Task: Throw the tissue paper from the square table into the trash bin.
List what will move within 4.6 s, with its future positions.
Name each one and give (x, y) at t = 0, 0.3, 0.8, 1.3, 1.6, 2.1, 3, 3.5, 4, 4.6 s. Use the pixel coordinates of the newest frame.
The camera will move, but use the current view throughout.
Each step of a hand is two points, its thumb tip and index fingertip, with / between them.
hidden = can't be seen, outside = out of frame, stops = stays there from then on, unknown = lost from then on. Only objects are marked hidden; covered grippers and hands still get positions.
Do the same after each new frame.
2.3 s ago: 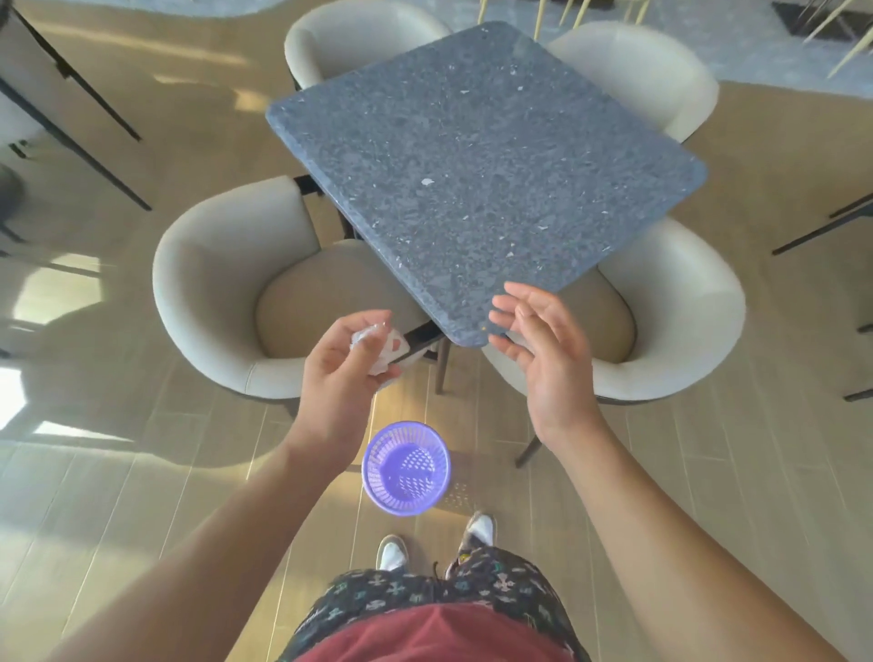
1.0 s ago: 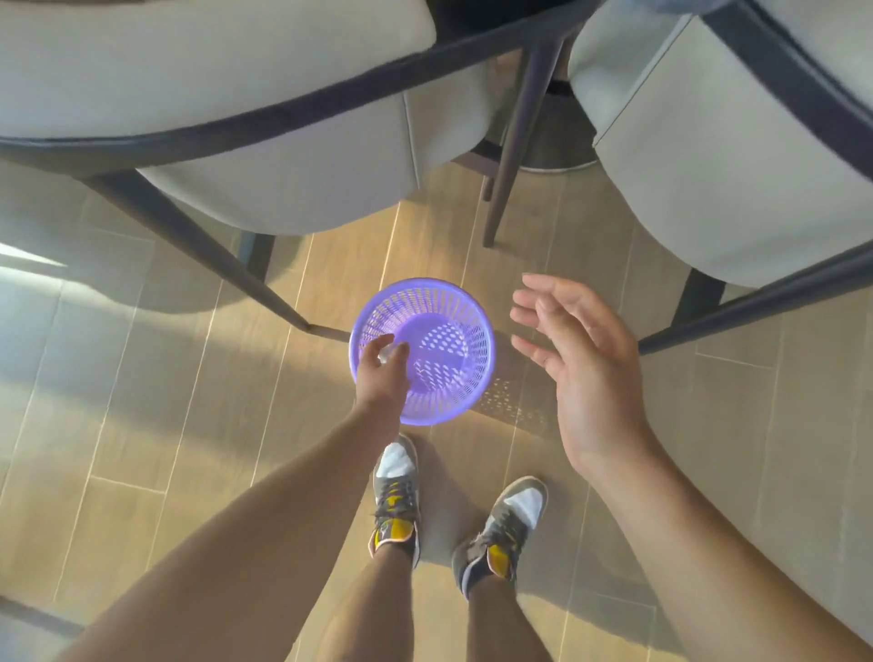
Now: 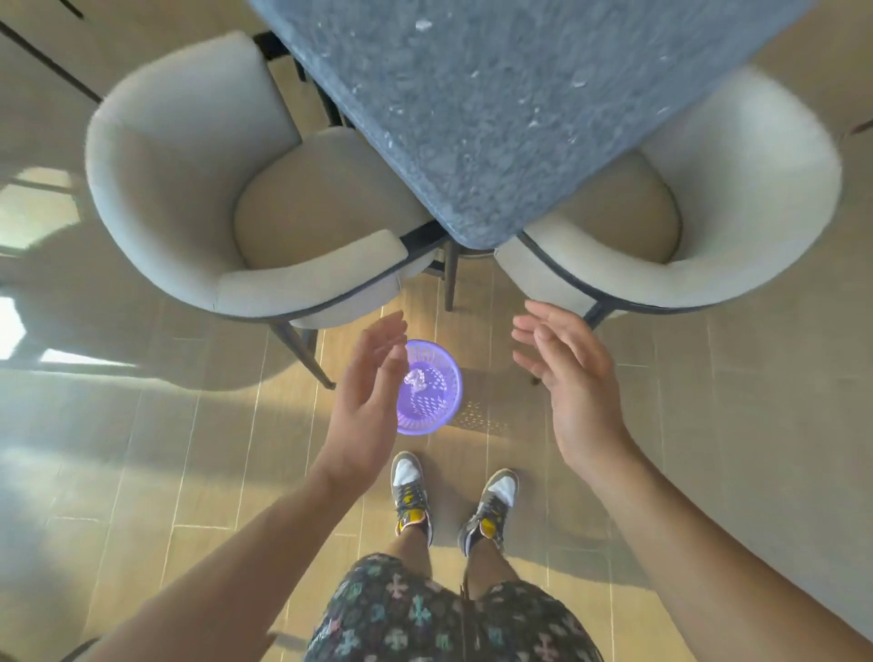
left hand: (397, 347)/(406, 319) (467, 345)/(488, 284) outside outside outside outside outside outside outside outside
right hand: (534, 327)/(526, 305) (750, 337)/(719, 295) outside unknown

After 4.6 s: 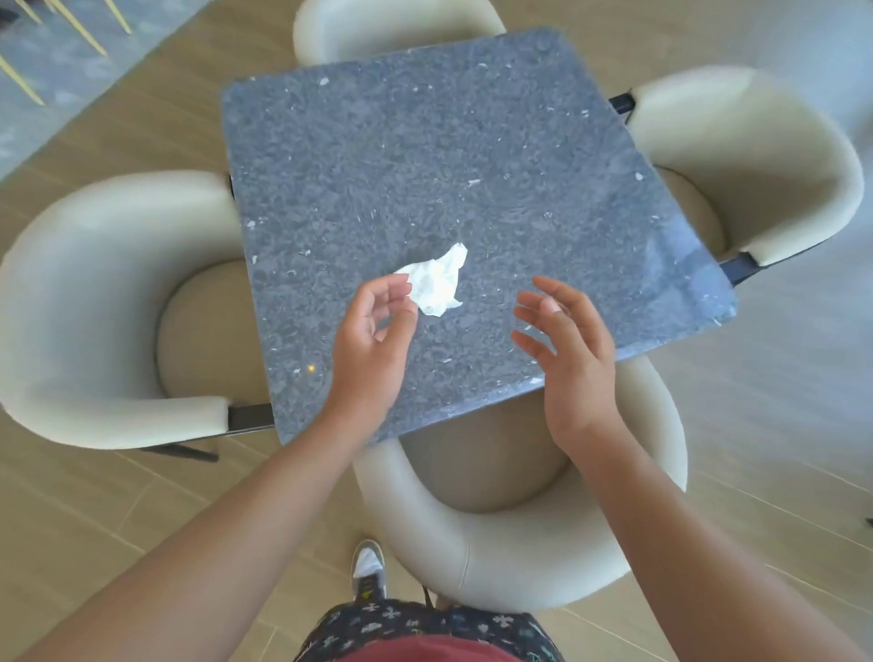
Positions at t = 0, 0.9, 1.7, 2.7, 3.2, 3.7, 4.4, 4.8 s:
large crumpled white tissue: (434, 281) (444, 279) (476, 423) hidden hidden hidden hidden hidden
left hand: (411, 302)/(411, 283) (438, 285)/(436, 273) (469, 409)/(493, 404) unknown
right hand: (543, 303)/(532, 282) (595, 337)/(584, 318) (699, 488)/(688, 444) unknown

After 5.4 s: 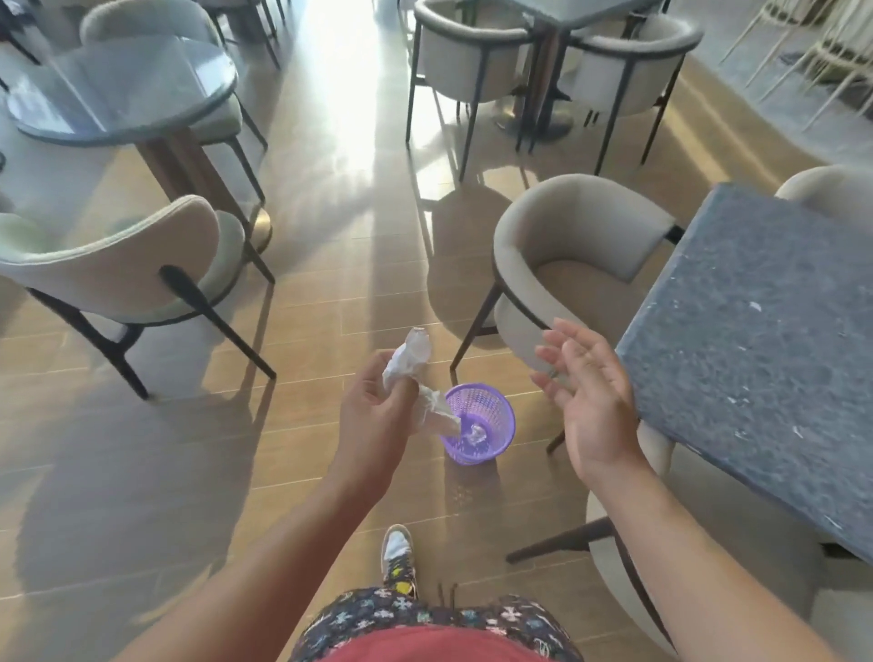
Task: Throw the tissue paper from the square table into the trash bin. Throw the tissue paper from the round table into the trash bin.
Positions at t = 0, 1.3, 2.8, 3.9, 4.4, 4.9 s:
large crumpled white tissue: (420, 385) (468, 425) (465, 433) (465, 433) hidden hidden
left hand: (411, 375)/(425, 374) (473, 415)/(477, 404) (415, 278)/(429, 268) outside unknown
right hand: (564, 345)/(553, 325) (523, 392)/(522, 385) (545, 288)/(535, 287) (81, 271)/(53, 276) outside outside

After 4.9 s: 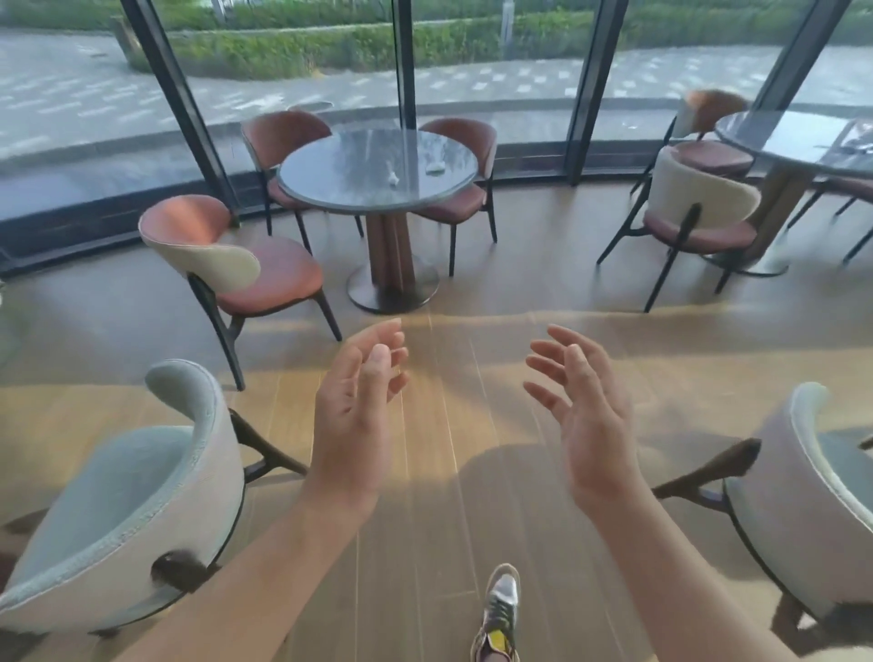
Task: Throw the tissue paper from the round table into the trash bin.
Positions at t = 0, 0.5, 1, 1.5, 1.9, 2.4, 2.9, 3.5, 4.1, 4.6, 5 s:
small white tissue wad: (393, 177) (393, 177) (393, 177) (393, 177) (393, 177) (393, 177) (394, 177) (396, 164) (393, 125) (389, 132) (386, 134)
left hand: (381, 349)/(406, 327) (438, 191)/(442, 188) (417, 137)/(420, 130) (412, 113)/(410, 107) (415, 103)/(412, 95) (401, 121)/(396, 111) (396, 176)/(392, 172) (397, 163)/(398, 160) (393, 117)/(395, 116) (389, 126)/(390, 122) (387, 129)/(388, 125)
right hand: (572, 355)/(548, 334) (543, 182)/(527, 179) (495, 129)/(486, 130) (468, 106)/(462, 109) (458, 89)/(452, 92) (440, 93)/(435, 96) (434, 108)/(431, 113) (443, 112)/(441, 118) (440, 102)/(440, 108) (425, 167)/(429, 163) (430, 163)/(428, 165)

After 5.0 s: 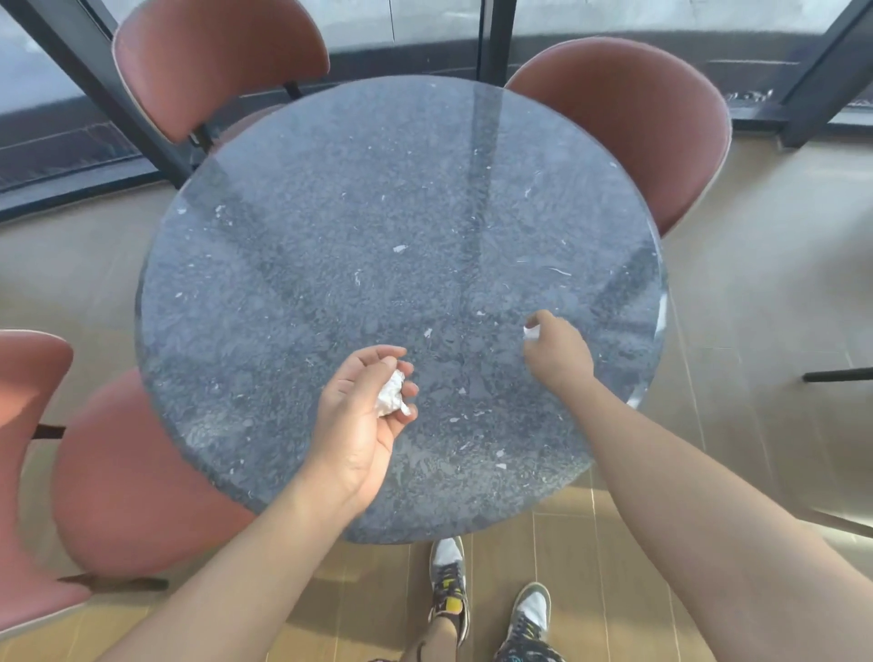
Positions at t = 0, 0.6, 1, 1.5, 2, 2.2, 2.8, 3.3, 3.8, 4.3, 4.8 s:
small white tissue wad: (391, 393) (496, 386) (744, 488) outside hidden hidden hidden hidden hidden hidden hidden
folded crumpled white tissue: (532, 332) (723, 433) outside hidden hidden hidden hidden hidden hidden hidden hidden
left hand: (396, 365)/(403, 356) (522, 362)/(539, 364) (861, 512)/outside unknown
right hand: (538, 338)/(532, 326) (718, 395)/(726, 407) outside unknown

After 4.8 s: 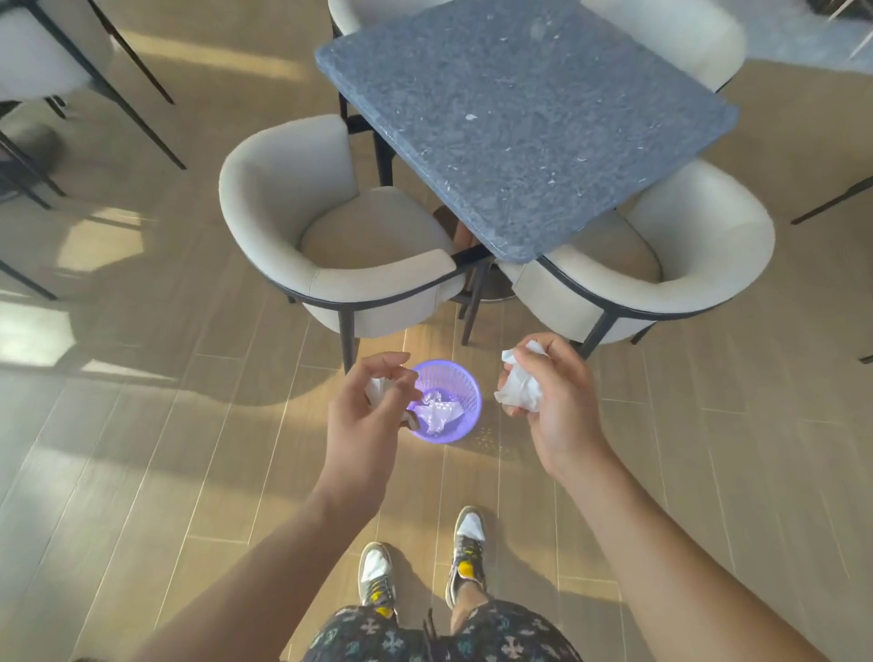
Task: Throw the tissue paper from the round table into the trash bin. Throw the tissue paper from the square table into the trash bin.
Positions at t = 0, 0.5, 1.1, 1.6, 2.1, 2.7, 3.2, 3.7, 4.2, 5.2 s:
small white tissue wad: (381, 392) (406, 401) (418, 411) (445, 424) (445, 424) (445, 424) (445, 424) hidden hidden hidden
folded crumpled white tissue: (520, 379) (490, 375) (481, 392) (500, 400) (457, 389) hidden hidden hidden hidden hidden
left hand: (408, 378)/(411, 364) (427, 379)/(428, 376) (433, 397)/(432, 391) (429, 383)/(426, 377) (411, 395)/(416, 390) (399, 370)/(400, 362) (369, 321)/(384, 295) (74, 333)/(94, 283) unknown
right hand: (511, 355)/(517, 364) (483, 361)/(486, 365) (476, 381)/(479, 385) (496, 389)/(498, 394) (449, 384)/(458, 379) (469, 353)/(466, 348) (513, 292)/(495, 285) (345, 181)/(317, 170) outside outside

